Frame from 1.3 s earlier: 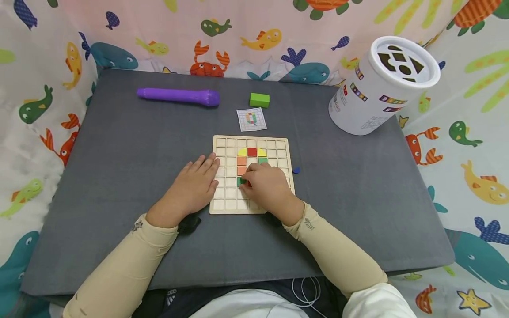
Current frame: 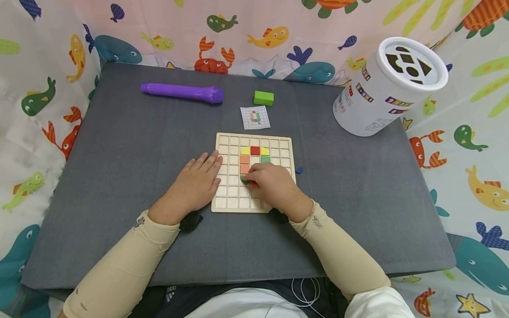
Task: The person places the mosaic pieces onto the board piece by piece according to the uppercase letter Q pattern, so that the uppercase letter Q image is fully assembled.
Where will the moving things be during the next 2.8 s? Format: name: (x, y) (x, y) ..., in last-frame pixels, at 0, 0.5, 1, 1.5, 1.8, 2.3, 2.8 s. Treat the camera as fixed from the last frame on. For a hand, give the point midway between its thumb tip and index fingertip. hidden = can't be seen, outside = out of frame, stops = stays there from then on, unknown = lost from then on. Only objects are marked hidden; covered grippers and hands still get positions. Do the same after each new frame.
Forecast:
small blue mosaic piece: (299, 170) (299, 170) (299, 170) (299, 170) (301, 172) (266, 190) (267, 191)
right hand: (247, 183) (269, 178) (272, 187) (305, 169) (301, 175) (268, 192) (266, 186)

